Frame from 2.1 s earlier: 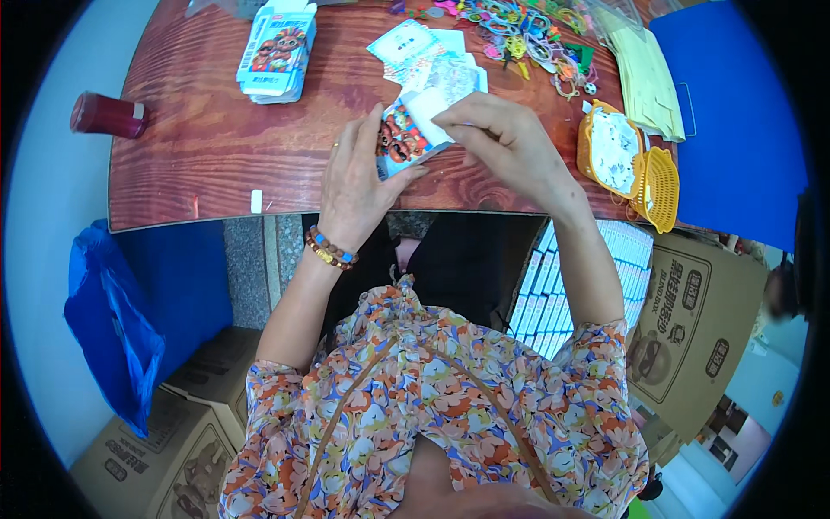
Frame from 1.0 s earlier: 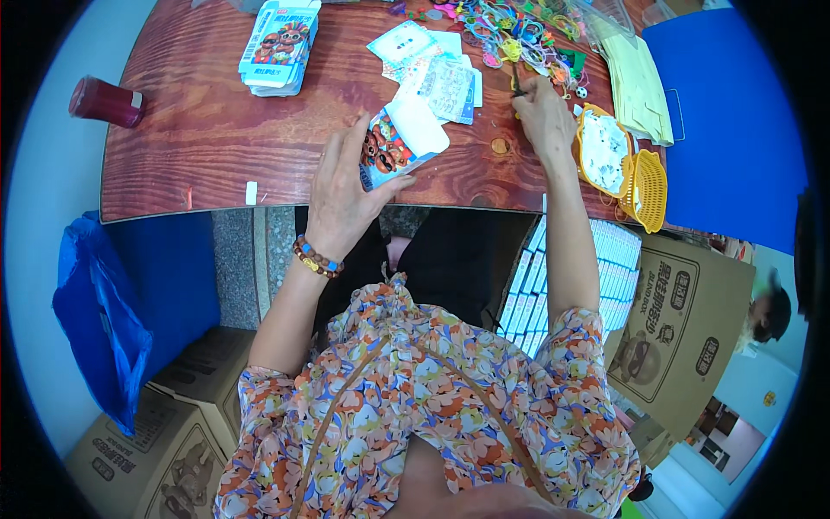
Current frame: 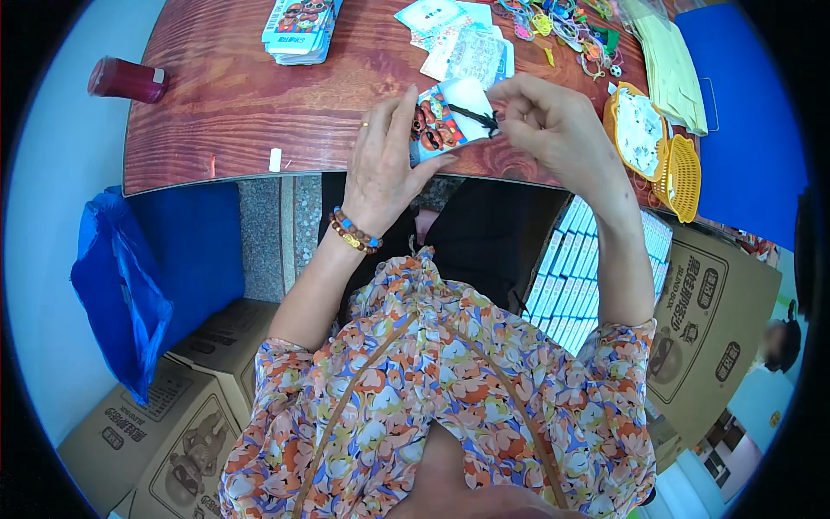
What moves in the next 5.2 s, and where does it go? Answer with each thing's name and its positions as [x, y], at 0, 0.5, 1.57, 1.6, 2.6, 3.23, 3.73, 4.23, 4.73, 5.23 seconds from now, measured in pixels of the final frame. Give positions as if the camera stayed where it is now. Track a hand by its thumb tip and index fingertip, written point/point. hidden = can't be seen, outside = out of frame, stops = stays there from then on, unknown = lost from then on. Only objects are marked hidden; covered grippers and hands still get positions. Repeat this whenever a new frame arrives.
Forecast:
small blue cartoon-printed box: [444, 122] [437, 126] [450, 119] [450, 119] [479, 129] [482, 127] [473, 120] [429, 100] [455, 125] [445, 122]
small white sachet: hidden hidden hidden hidden [644, 139] [509, 101] hidden hidden hidden hidden
left hand: [446, 158]/[413, 89] [449, 161]/[418, 91] [455, 159]/[427, 87] [454, 159]/[426, 87] [472, 165]/[452, 92] [483, 163]/[456, 89] [483, 159]/[449, 84] [468, 142]/[418, 75] [462, 158]/[439, 86] [452, 157]/[426, 87]
right hand: [509, 122]/[495, 98] [470, 111]/[459, 90] [627, 118]/[626, 117] [628, 119]/[627, 118] [654, 126]/[649, 116] [525, 105]/[517, 97] [540, 130]/[531, 110] [677, 144]/[682, 131] [657, 183]/[663, 182] [673, 178]/[681, 181]

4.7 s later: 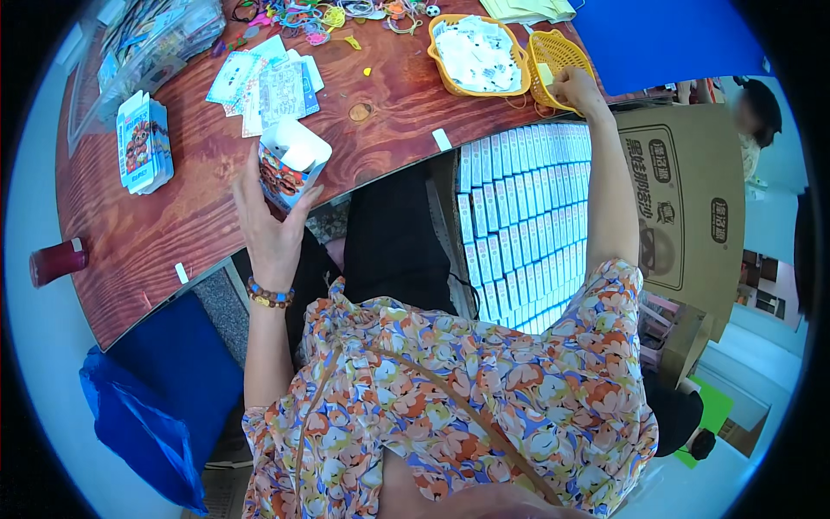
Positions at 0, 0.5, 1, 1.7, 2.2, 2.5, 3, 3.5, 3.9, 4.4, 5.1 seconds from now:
small blue cartoon-printed box: [289, 166] [280, 169] [287, 170] [293, 174] [293, 170] [297, 170] [300, 164] [290, 165] [289, 155] [293, 192] [293, 214]
small pale yellow slip: hidden [566, 73] [567, 72] [288, 156] [291, 147] [296, 146] [288, 150] [281, 154] hidden hidden hidden
left hand: [315, 189]/[255, 143] [306, 193]/[247, 151] [311, 194]/[251, 151] [317, 193]/[255, 156] [319, 192]/[253, 152] [321, 194]/[257, 152] [324, 190]/[257, 147] [314, 190]/[254, 150] [319, 177]/[241, 146] [276, 203]/[251, 176] [285, 225]/[268, 195]
right hand: [550, 90]/[555, 86] [563, 76]/[573, 75] [570, 61]/[570, 67] [299, 143]/[288, 131] [326, 158]/[308, 146] [329, 157]/[313, 150] [322, 158]/[323, 159] [573, 68]/[580, 62] [347, 165]/[351, 125] [315, 168]/[296, 142] [302, 190]/[289, 178]

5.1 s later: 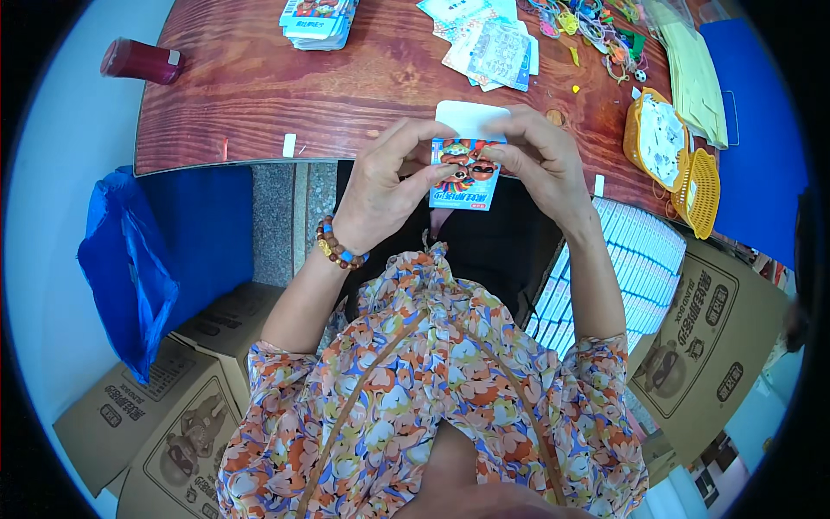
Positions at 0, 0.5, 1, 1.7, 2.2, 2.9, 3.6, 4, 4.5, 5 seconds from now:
small blue cartoon-printed box: [466, 166] [471, 176] [467, 181] [483, 188] [494, 196] [642, 366] hidden hidden hidden hidden
small blue cartoon-printed box: [318, 10] [318, 10] [318, 10] [318, 10] [318, 10] [318, 10] [318, 10] outside [529, 178] [530, 254]
left hand: [448, 169]/[452, 133] [459, 178]/[453, 135] [463, 181]/[441, 131] [470, 184]/[475, 143] [480, 187]/[484, 155] [449, 186]/[460, 146] [374, 81]/[352, 40] [348, 11]/outside [451, 166]/[476, 78] [500, 251]/[510, 190]
right hand: [490, 151]/[482, 133] [504, 135]/[487, 125] [495, 154]/[477, 141] [511, 184]/[504, 153] [515, 207]/[511, 175] [646, 361]/[652, 361] [634, 338]/[643, 328] [668, 322]/[674, 318] [597, 185]/[580, 155] [539, 216]/[524, 202]

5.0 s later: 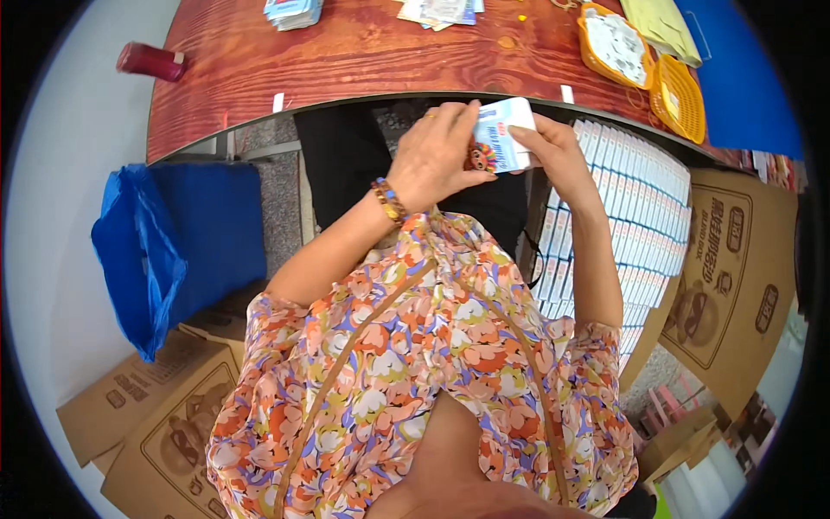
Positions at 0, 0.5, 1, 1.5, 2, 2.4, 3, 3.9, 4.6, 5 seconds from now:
small blue cartoon-printed box: [497, 139] [468, 100] [467, 121] [445, 117] [448, 133] [450, 134] [440, 120] [466, 46] [398, 54] [374, 49]
left hand: [484, 173]/[476, 104] [477, 134]/[450, 86] [453, 129]/[437, 71] [436, 127]/[430, 78] [440, 133]/[433, 83] [445, 134]/[428, 77] [435, 124]/[430, 69] [402, 59]/[392, 31] [414, 83]/[370, 36] [387, 74]/[346, 31]
right hand: [512, 128]/[498, 122] [500, 121]/[517, 92] [499, 104]/[488, 93] [478, 88]/[467, 77] [479, 85]/[463, 78] [483, 99]/[465, 83] [468, 100]/[452, 74] [484, 28]/[469, 23] [478, 12]/[481, 10] [469, 5]/[482, 1]

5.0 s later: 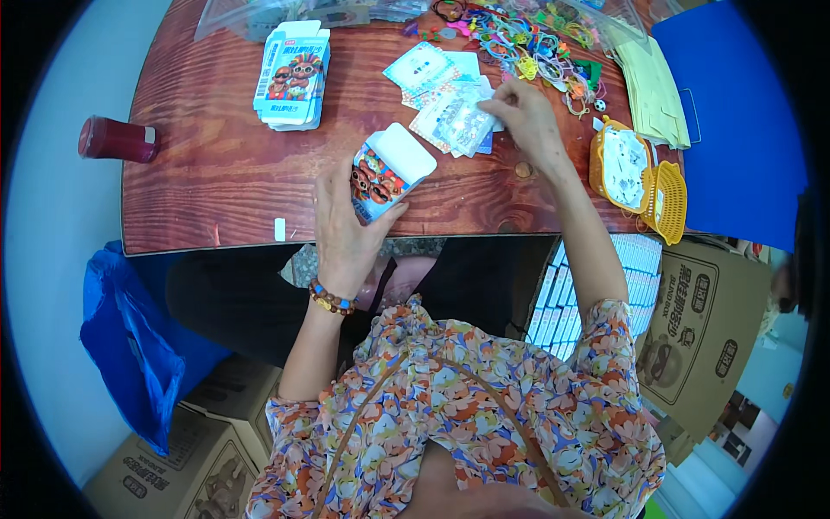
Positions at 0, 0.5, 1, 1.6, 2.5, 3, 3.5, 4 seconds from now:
small blue cartoon-printed box: [386, 175] [419, 164] [420, 158] [419, 161] [429, 162] [441, 157] [435, 162] [484, 191]
pale yellow cord loop: hidden hidden hidden hidden [524, 77] [550, 89] [546, 89] [543, 94]
blue plastic loop toy: hidden hidden hidden hidden hidden [526, 116] [521, 110] [527, 136]
left hand: [399, 204]/[355, 150] [424, 198]/[389, 135] [420, 192]/[381, 131] [423, 196]/[386, 135] [430, 198]/[392, 135] [440, 196]/[405, 131] [433, 198]/[399, 135] [472, 223]/[470, 154]
right hand: [481, 106]/[494, 100] [508, 127]/[509, 102] [510, 111]/[503, 93] [549, 68]/[548, 65] [531, 79]/[535, 78] [566, 76]/[559, 75] [571, 82]/[562, 77] [567, 82]/[551, 75]

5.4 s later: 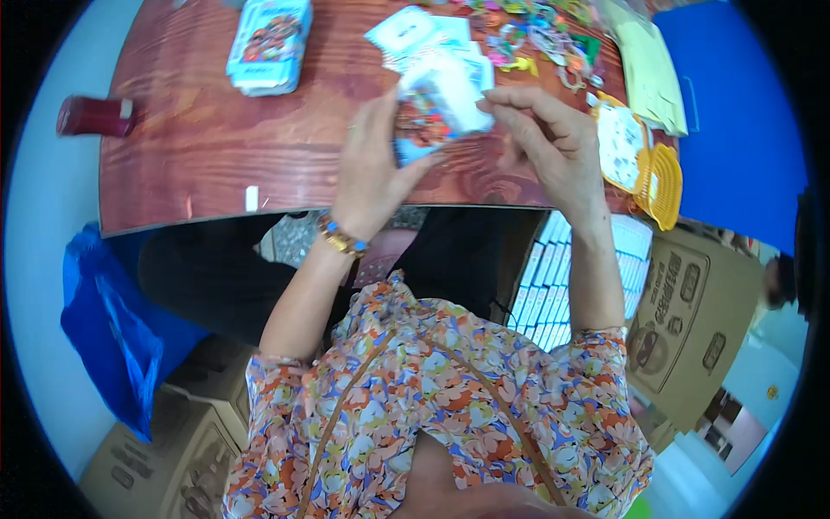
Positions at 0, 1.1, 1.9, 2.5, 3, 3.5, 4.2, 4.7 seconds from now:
small blue cartoon-printed box: [434, 114] [487, 151] [495, 150] [492, 155] [483, 148] [465, 150] [461, 128] [446, 170]
blue plastic loop toy: [418, 78] [457, 108] [466, 107] [461, 108] [460, 107] [459, 107] hidden hidden
small pale yellow slip: hidden hidden hidden [655, 176] [536, 131] hidden hidden hidden
left hand: [434, 158]/[400, 91] [483, 188]/[471, 112] [486, 184]/[473, 110] [484, 192]/[473, 116] [473, 185]/[460, 113] [463, 179]/[445, 111] [456, 164]/[426, 100] [431, 173]/[430, 133]
right hand: [506, 114]/[489, 98] [625, 135]/[622, 137] [652, 164]/[655, 160] [659, 169]/[660, 167] [544, 141]/[542, 142] [488, 137]/[488, 126] [479, 152]/[486, 116] [478, 159]/[472, 134]

